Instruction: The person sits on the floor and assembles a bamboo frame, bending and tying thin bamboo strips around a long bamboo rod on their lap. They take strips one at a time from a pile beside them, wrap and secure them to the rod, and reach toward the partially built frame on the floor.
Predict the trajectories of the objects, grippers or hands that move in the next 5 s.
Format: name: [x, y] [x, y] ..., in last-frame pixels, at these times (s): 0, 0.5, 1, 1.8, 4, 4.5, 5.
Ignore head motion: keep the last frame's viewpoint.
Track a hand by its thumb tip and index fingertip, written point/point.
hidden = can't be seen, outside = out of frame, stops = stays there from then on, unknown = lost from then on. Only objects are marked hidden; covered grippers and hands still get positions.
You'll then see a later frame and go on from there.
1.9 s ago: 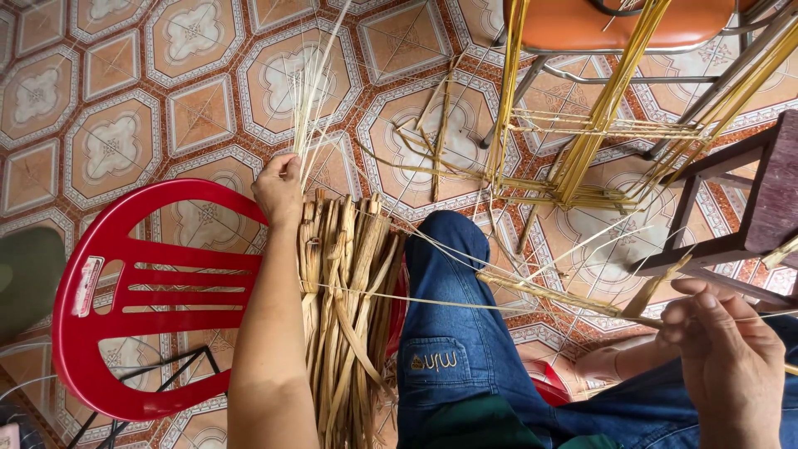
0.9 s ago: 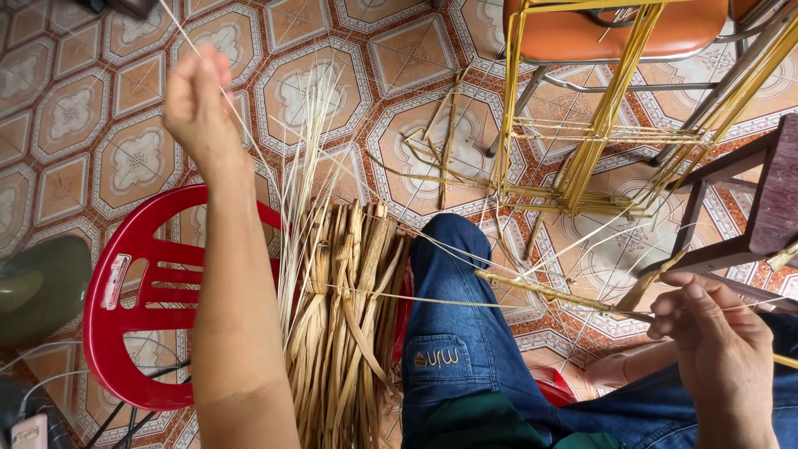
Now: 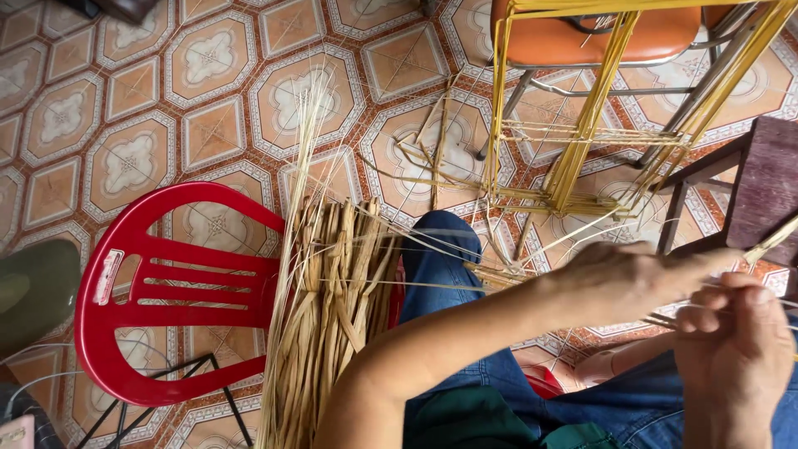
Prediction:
yellow rod frame partly wrapped in fibre: [648, 319] hidden hidden [633, 311] stops
thin pale bamboo strip: [673, 264] [594, 239] [573, 243] [693, 286] [641, 289] [614, 262] [615, 258]
flat dried fibre strip: hidden hidden hidden [635, 262] hidden [616, 277] [603, 252]
left hand: [690, 290]/[730, 258] [413, 220]/[420, 221] [331, 236]/[342, 228] [647, 294]/[658, 281] [633, 283]/[637, 257] [600, 294]/[588, 287] [614, 292]/[577, 288]

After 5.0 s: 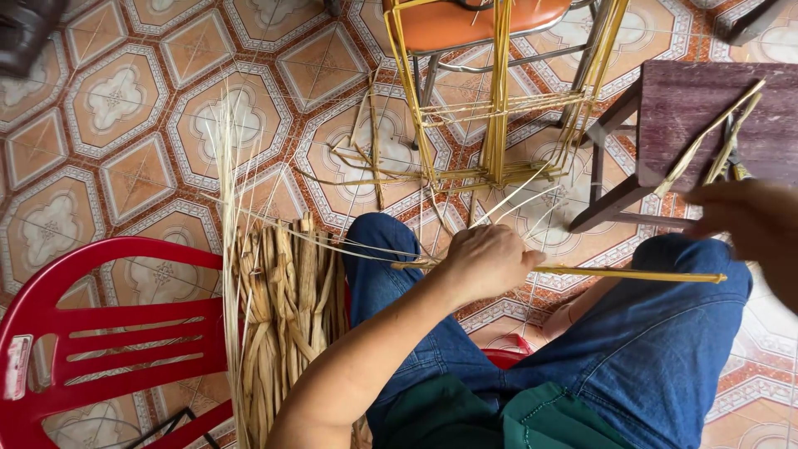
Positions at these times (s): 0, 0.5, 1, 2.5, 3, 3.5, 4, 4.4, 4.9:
thin pale bamboo strip: [536, 224] [548, 202] [642, 284] [644, 294] [581, 267] [589, 273] stops
flat dried fibre strip: [521, 222] [507, 201] [643, 190] [577, 198] [550, 268] [537, 296] [562, 218] [563, 294] [540, 294]
left hand: [540, 256]/[510, 260] [528, 224]/[536, 226] [592, 238]/[603, 239] [522, 282]/[521, 262] [516, 275]/[513, 275] [512, 281]/[523, 276] [536, 268]/[529, 259] [530, 266]/[522, 269] [522, 273]/[523, 264]
right hand: [686, 217]/[667, 203] [582, 231]/[577, 221] [546, 284]/[551, 274] [538, 259]/[539, 257] [587, 273]/[580, 263] [546, 309]/[539, 310] [656, 264]/[611, 242] [559, 313]/[546, 297] [530, 303]/[535, 283]

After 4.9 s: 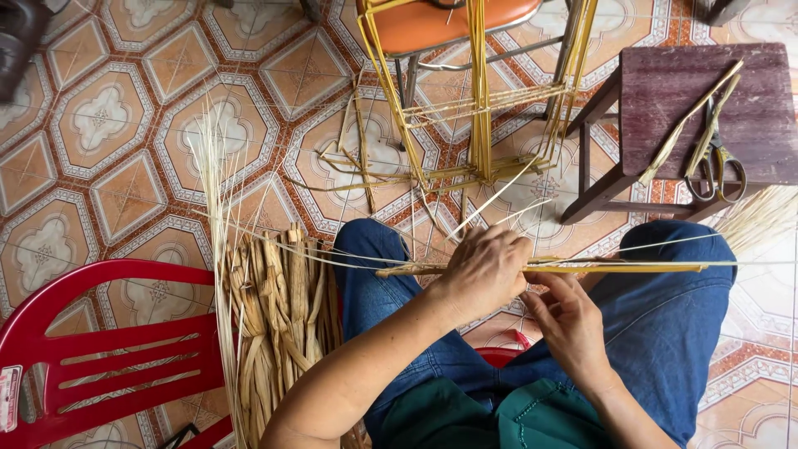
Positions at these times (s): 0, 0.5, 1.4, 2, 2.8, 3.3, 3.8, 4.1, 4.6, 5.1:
flat dried fibre strip: [536, 284] [569, 314] [555, 275] [567, 303] [562, 276] [563, 285] [562, 226] [562, 217] [556, 267] [551, 290]
left hand: [517, 265]/[517, 255] [521, 278]/[529, 258] [542, 255]/[524, 259] [525, 270]/[538, 260] [554, 259]/[535, 260] [532, 278]/[559, 259] [554, 260]/[551, 257] [555, 257]/[546, 236] [555, 260]/[550, 264] [584, 262]/[571, 277]
right hand: [526, 294]/[530, 273] [566, 291]/[548, 292] [566, 289]/[554, 272] [567, 306]/[560, 306] [557, 288]/[560, 273] [572, 296]/[560, 303] [630, 234]/[583, 238] [567, 290]/[565, 266] [556, 278]/[555, 259] [558, 295]/[549, 298]

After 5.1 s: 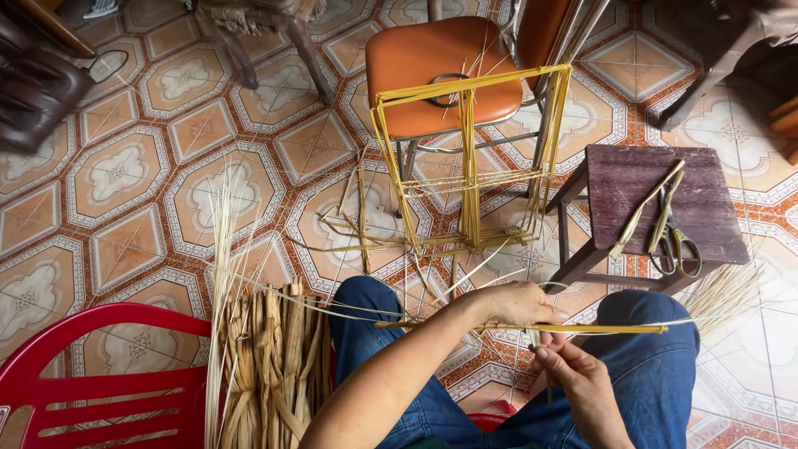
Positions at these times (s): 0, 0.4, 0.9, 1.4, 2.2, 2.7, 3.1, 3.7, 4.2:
thin pale bamboo strip: [567, 326] [569, 325] [582, 320] [550, 254] [521, 257] [517, 238] [504, 250] hidden hidden
flat dried fibre strip: [537, 345] [540, 348] [540, 359] [547, 351] [557, 327] [559, 342] [572, 325] [575, 314] [570, 307]
left hand: [566, 319]/[555, 333] [571, 322]/[568, 330] [573, 318]/[568, 326] [534, 288]/[532, 302] [544, 329]/[527, 312] [534, 312]/[514, 264] [534, 313]/[521, 316] [513, 308]/[508, 304] [555, 324]/[545, 321]
right hand: [544, 350]/[535, 353] [544, 355]/[535, 364] [541, 357]/[532, 365] [558, 355]/[545, 362] [562, 351]/[564, 321] [570, 350]/[560, 358] [593, 330]/[577, 341] [600, 317]/[575, 312] [605, 312]/[578, 301]

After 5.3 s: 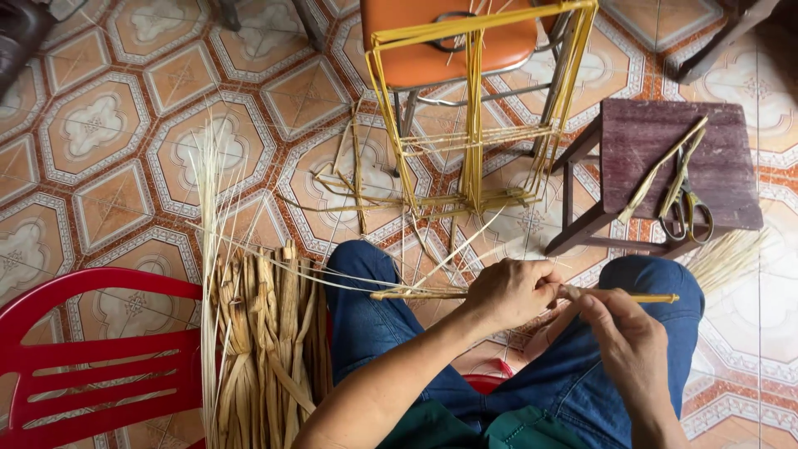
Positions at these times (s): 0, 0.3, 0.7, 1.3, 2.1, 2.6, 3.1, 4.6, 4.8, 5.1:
yellow rod frame partly wrapped in fibre: [524, 297] [523, 294] [529, 296] [535, 299] [540, 299] [531, 304] [515, 304] [531, 312] [537, 307] [552, 311]
flat dried fibre strip: [567, 292] [567, 265] [565, 285] [588, 273] [584, 274] [575, 279] [569, 277] [582, 292] [586, 282] hidden
thin pale bamboo strip: hidden hidden hidden hidden [196, 338] [185, 304] hidden [178, 254] [179, 277] [203, 289]
left hand: [562, 287]/[556, 286] [563, 283]/[552, 290] [545, 284]/[540, 284] [240, 313]/[237, 302] [195, 374]/[197, 372] [188, 361]/[184, 359] unknown
right hand: [588, 300]/[581, 295] [575, 300]/[586, 282] [562, 291]/[572, 286] [583, 286]/[588, 296] [577, 283]/[586, 291] [564, 292]/[573, 290] [559, 285]/[565, 284] [578, 298]/[586, 296] [579, 288]/[584, 286] [588, 290]/[597, 294]

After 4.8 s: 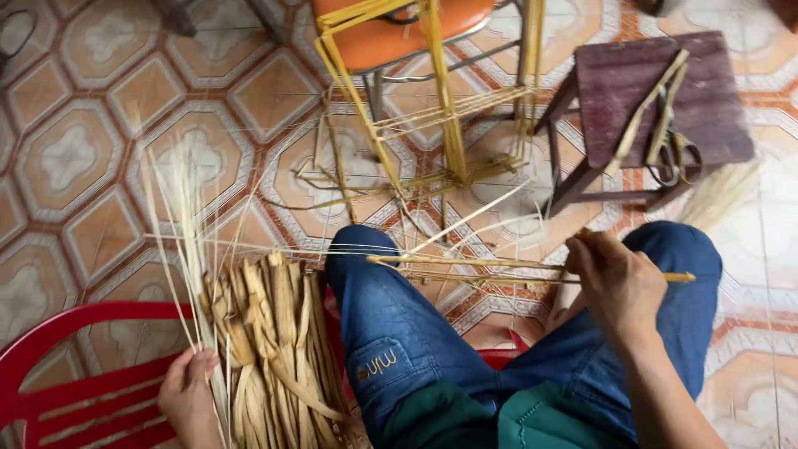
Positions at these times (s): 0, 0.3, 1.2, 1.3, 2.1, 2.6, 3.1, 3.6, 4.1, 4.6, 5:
yellow rod frame partly wrapped in fibre: [534, 269] [550, 271] [550, 268] [553, 267] [532, 265] [531, 270] [522, 272] [523, 269] [527, 269] [527, 266] [523, 263]
flat dried fibre strip: [581, 237] hidden hidden hidden hidden hidden hidden [562, 286] [582, 260] [588, 255] [585, 253]
thin pale bamboo strip: [175, 293] [198, 301] [123, 222] [198, 197] [486, 270] [473, 255] [475, 261] [468, 260] [473, 258] [470, 256] [465, 252]
short dried fibre strip: [641, 110] [641, 110] [641, 110] [641, 110] [641, 110] [641, 110] [641, 110] [641, 110] [641, 110] [645, 107] [715, 80]
left hand: [199, 354]/[196, 347] [205, 338]/[202, 331] [157, 260]/[158, 236] [203, 242]/[202, 215] [578, 250]/[582, 247] [563, 260]/[575, 254] [568, 273]/[569, 263] [565, 275]/[568, 266] [582, 264]/[569, 265] [581, 265]/[569, 259] [570, 261]/[569, 256]
right hand: [574, 244]/[580, 241] [584, 245]/[593, 247] [590, 242]/[596, 245] [594, 242]/[598, 241] [615, 262]/[625, 255] [599, 242]/[603, 236] [606, 237]/[606, 230] [579, 293]/[571, 291] [701, 171]/[684, 167] [611, 181]/[607, 152] [675, 129]/[676, 119]

